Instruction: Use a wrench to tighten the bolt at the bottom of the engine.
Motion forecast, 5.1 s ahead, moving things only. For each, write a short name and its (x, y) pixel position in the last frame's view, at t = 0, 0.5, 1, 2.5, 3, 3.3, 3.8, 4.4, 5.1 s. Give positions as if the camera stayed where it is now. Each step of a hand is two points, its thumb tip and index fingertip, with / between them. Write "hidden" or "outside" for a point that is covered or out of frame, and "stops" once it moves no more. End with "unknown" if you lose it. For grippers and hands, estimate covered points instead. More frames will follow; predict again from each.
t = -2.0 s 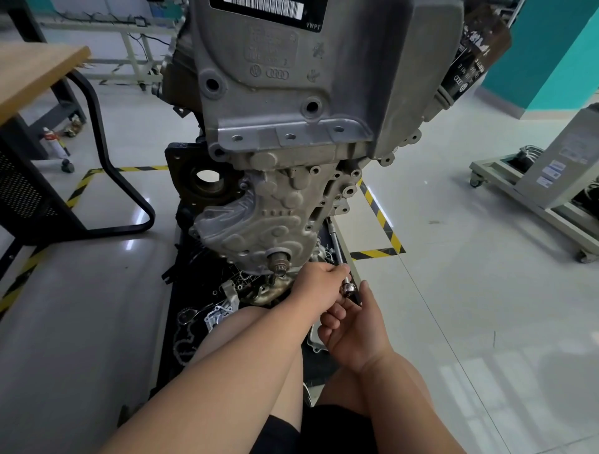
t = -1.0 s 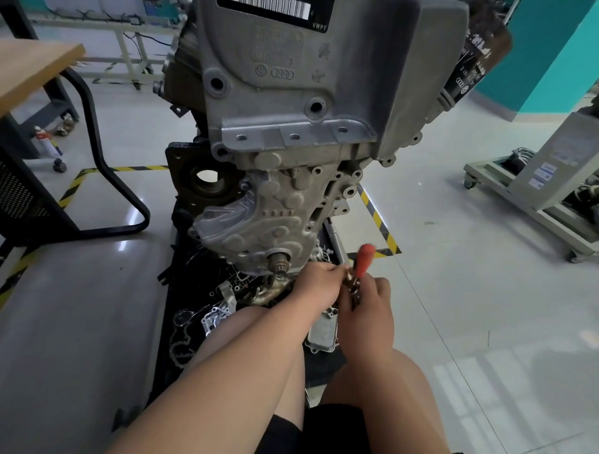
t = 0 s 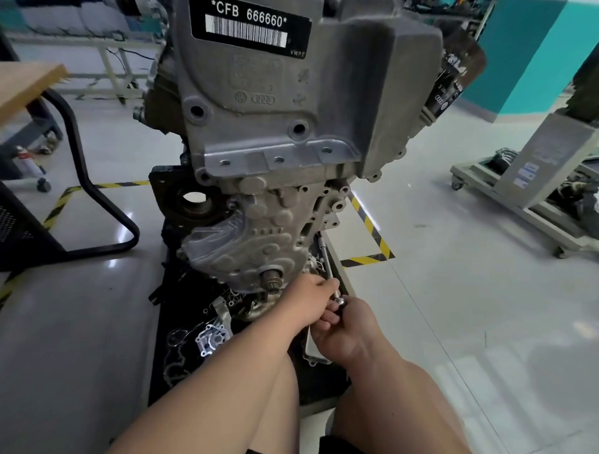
red-handled ratchet wrench with extension: (338, 299) (361, 300) (350, 291) (363, 287) (366, 299) (344, 301) (344, 300) (364, 291) (340, 302)
left hand: (335, 278)/(337, 295) (337, 279)/(339, 295) (335, 278)/(339, 289) (341, 285)/(350, 298) (345, 282)/(344, 299) (338, 281)/(345, 300) (341, 282)/(342, 305) (340, 279)/(348, 298) (342, 281)/(344, 298)
right hand: (327, 299)/(329, 295) (345, 295)/(330, 297) (330, 289)/(329, 288) (344, 283)/(348, 270) (352, 293)/(335, 308) (348, 293)/(328, 300) (350, 290)/(329, 310) (340, 285)/(340, 303) (353, 292)/(319, 315)

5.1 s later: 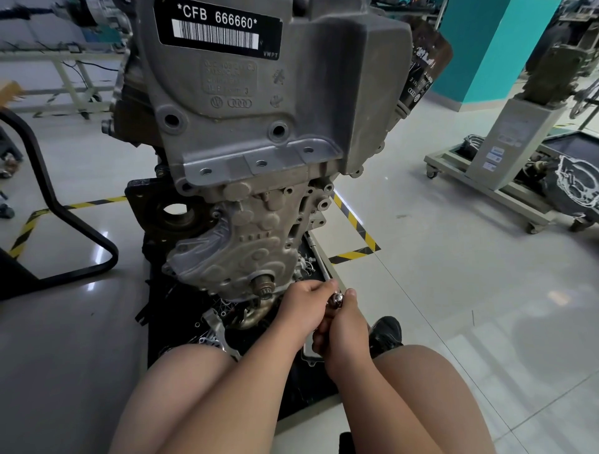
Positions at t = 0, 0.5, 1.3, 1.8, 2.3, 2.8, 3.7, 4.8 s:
red-handled ratchet wrench with extension: (335, 300) (335, 297) (358, 284) (336, 296) (335, 296) (359, 287) (336, 297) (334, 296)
right hand: (347, 288)/(316, 314) (345, 287)/(319, 308) (337, 284)/(337, 294) (346, 289)/(318, 310) (345, 287)/(321, 312) (338, 287)/(334, 299) (350, 291)/(317, 316) (345, 288)/(324, 308)

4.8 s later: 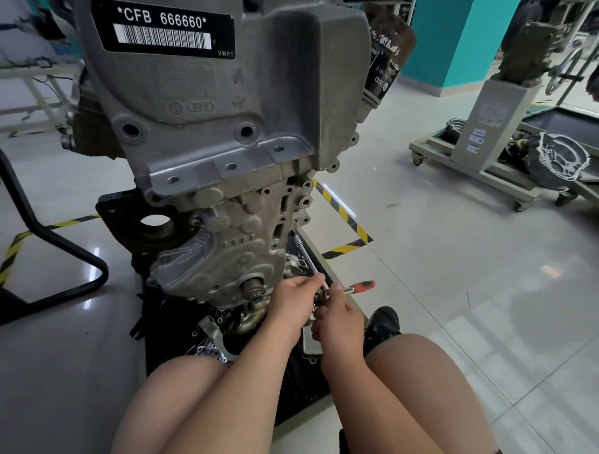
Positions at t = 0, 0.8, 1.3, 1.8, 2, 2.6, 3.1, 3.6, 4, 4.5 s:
red-handled ratchet wrench with extension: (325, 293) (324, 293) (346, 285) (326, 293) (326, 294) (323, 295) (347, 283) (346, 287) (347, 288) (345, 278)
right hand: (335, 284)/(316, 306) (336, 286)/(306, 311) (325, 284)/(320, 300) (337, 283)/(314, 310) (341, 283)/(311, 310) (335, 284)/(310, 313) (326, 281)/(325, 294) (331, 282)/(315, 296) (334, 281)/(312, 290) (329, 281)/(321, 280)

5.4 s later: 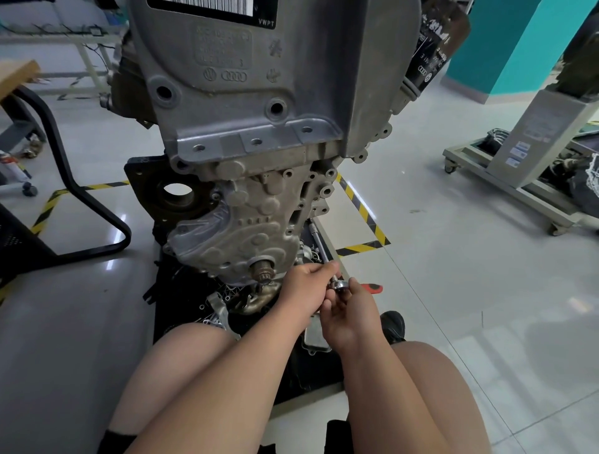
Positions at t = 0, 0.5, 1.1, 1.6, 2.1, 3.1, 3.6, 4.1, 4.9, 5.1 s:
red-handled ratchet wrench with extension: (341, 285) (348, 274) (355, 270) (361, 272) (361, 278) (352, 298) (350, 297) (348, 298) (343, 298) (344, 301)
small metal bolt: hidden hidden hidden hidden (300, 284) (303, 282) (304, 280) (308, 283) (280, 257) (273, 261)
left hand: (336, 261)/(342, 276) (334, 263)/(343, 277) (335, 259)/(338, 280) (336, 260)/(340, 277) (295, 268)/(303, 260) (301, 293)/(309, 270) (311, 271)/(309, 265) (315, 266)/(322, 272) (274, 252)/(290, 254) (268, 249)/(285, 247)
right hand: (347, 278)/(333, 282) (332, 273)/(325, 268) (337, 268)/(338, 279) (344, 266)/(337, 285) (332, 268)/(327, 269) (346, 284)/(342, 284) (345, 284)/(340, 285) (342, 286)/(333, 286) (345, 286)/(339, 291) (345, 288)/(340, 291)

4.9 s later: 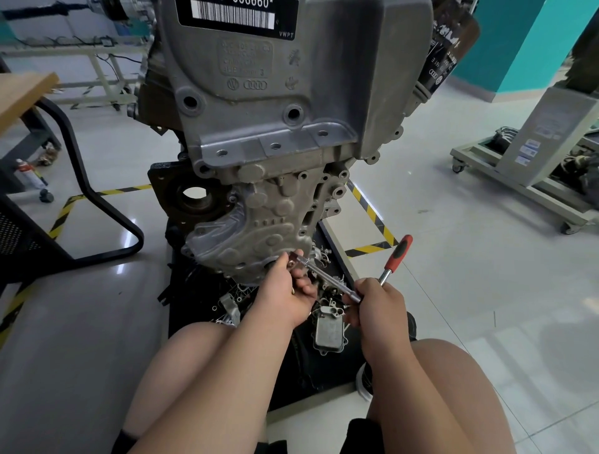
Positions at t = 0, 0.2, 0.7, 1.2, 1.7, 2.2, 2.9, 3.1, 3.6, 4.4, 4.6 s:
red-handled ratchet wrench with extension: (358, 297) (358, 299) (352, 302) (355, 301) (366, 297) (370, 294) (358, 282) (359, 281) (364, 281) (376, 260) (377, 255)
left hand: (288, 253)/(303, 254) (282, 249)/(299, 247) (280, 246)/(297, 245) (290, 241)/(302, 243) (313, 223)/(327, 228) (326, 210)/(343, 213) (330, 200)/(345, 202) (331, 200)/(344, 201) (331, 200)/(343, 203) (341, 202)/(350, 201) (342, 202)/(349, 201)
right hand: (358, 285)/(353, 289) (359, 286)/(354, 290) (353, 292)/(345, 293) (357, 288)/(347, 287) (372, 291)/(369, 282) (362, 280)/(361, 278) (360, 261)/(352, 263) (363, 261)/(356, 264) (367, 261)/(358, 262) (355, 249)/(355, 248) (358, 244)/(356, 246)

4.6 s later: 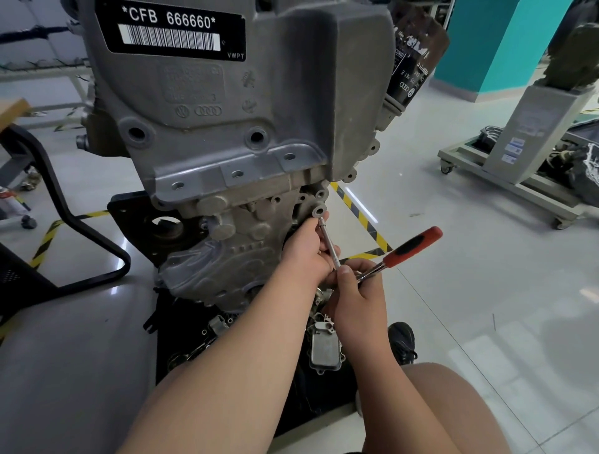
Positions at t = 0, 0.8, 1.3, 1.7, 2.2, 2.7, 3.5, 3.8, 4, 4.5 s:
red-handled ratchet wrench with extension: (363, 275) (359, 292) (365, 294) (377, 306) (374, 297) (375, 289) (381, 279) (373, 275) (366, 282) (353, 291)
small metal bolt: hidden hidden (326, 217) (329, 220) (315, 226) (314, 223) (313, 222) stops
left hand: (325, 219)/(332, 219) (322, 220)/(331, 218) (325, 219)/(338, 222) (328, 219)/(341, 222) (311, 222)/(325, 224) (312, 219)/(323, 223) (317, 220)/(323, 227) (316, 223)/(324, 228) (325, 244)/(339, 259) (337, 251)/(355, 273)
right hand: (342, 266)/(339, 269) (340, 281)/(335, 282) (347, 283)/(341, 283) (355, 294)/(350, 293) (353, 288)/(348, 290) (354, 281)/(349, 283) (361, 269)/(359, 274) (354, 265)/(351, 270) (344, 271)/(342, 274) (348, 272)/(331, 270)

